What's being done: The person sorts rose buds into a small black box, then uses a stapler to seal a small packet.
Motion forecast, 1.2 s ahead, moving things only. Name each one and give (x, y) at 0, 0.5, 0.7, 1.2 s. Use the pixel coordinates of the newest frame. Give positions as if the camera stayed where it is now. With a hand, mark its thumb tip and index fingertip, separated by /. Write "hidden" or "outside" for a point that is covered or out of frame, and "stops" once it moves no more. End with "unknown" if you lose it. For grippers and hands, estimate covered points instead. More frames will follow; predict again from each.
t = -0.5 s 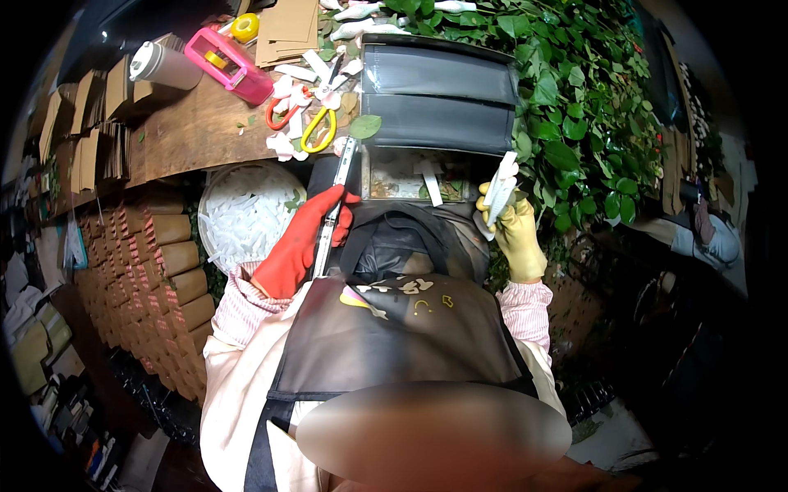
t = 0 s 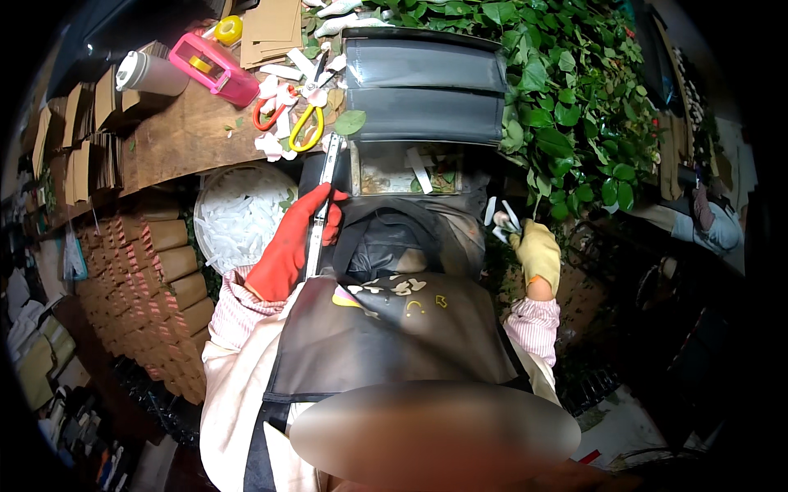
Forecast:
single white paper strip: (420, 172) (435, 166) (491, 228) hidden
right hand: (514, 234)/(525, 229) (437, 174)/(448, 167) (497, 234)/(502, 226) (419, 187)/(427, 168)

